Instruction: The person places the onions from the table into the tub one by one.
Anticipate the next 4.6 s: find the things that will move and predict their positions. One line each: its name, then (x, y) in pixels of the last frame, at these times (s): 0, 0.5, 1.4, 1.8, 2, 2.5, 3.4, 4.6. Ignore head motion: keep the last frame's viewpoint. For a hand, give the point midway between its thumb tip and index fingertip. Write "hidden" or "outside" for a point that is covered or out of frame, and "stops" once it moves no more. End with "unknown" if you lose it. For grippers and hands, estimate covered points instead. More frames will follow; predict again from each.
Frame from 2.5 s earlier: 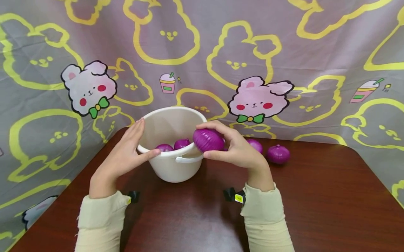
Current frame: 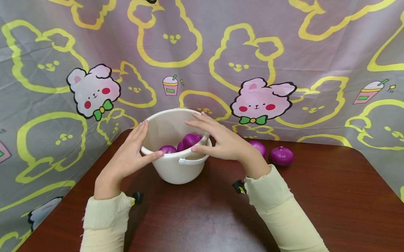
right hand: (188, 136) (205, 139) unknown

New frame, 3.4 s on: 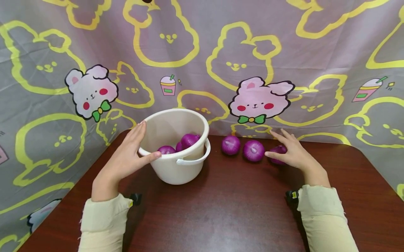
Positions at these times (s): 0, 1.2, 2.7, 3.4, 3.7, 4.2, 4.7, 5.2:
purple onion: (279, 155) (278, 157) (280, 153) (283, 149) stops
right hand: (268, 143) (269, 160) (271, 156) (273, 151) (273, 150) (273, 148) (273, 148) (266, 149)

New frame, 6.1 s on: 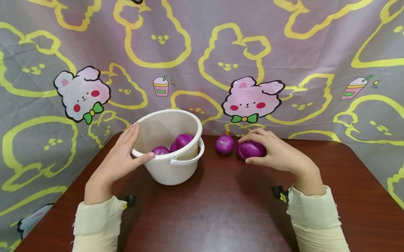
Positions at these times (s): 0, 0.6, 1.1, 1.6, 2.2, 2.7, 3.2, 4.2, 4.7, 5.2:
purple onion: (252, 150) (229, 144) (212, 136) (193, 133) (173, 135) (169, 136) (172, 139) (177, 146) stops
right hand: (242, 152) (219, 148) (201, 141) (181, 136) (161, 139) (158, 139) (166, 135) (199, 153) (218, 150) (229, 145)

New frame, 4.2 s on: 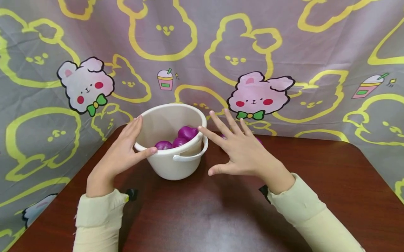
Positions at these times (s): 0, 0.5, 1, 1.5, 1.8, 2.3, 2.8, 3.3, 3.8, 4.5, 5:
right hand: (203, 150) (223, 148) (235, 142) (243, 138) (243, 139) (241, 140) (240, 143) (239, 152) (241, 155) (243, 153) (243, 146)

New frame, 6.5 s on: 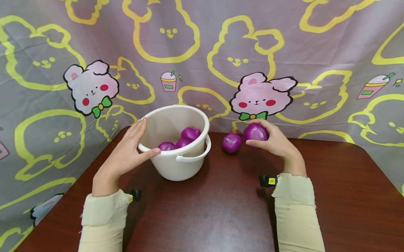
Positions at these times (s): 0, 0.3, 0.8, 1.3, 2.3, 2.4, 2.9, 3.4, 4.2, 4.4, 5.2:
purple onion: (256, 135) (254, 134) (254, 133) (254, 132) (247, 134) (246, 134) (232, 137) (212, 140) (189, 129) (183, 129) (168, 143)
right hand: (247, 132) (246, 132) (245, 131) (244, 131) (235, 134) (235, 135) (220, 138) (200, 143) (175, 131) (171, 130) (168, 139)

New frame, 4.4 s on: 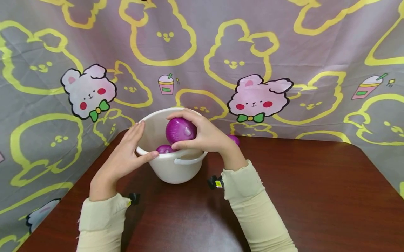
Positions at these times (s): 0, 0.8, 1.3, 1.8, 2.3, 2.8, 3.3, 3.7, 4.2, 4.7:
purple onion: (181, 132) (166, 145) stops
purple onion: (233, 141) (233, 141) (233, 141) (233, 141) (233, 141) (233, 141) (233, 141) (233, 141) (233, 141) (226, 150)
right hand: (169, 133) (166, 141) (174, 142) (189, 138) (207, 126) (217, 123) (220, 128) (220, 137) (222, 141) (221, 152)

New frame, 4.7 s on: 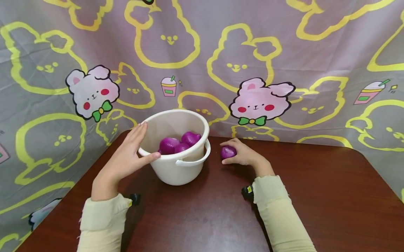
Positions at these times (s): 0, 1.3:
right hand: (222, 154) (230, 151)

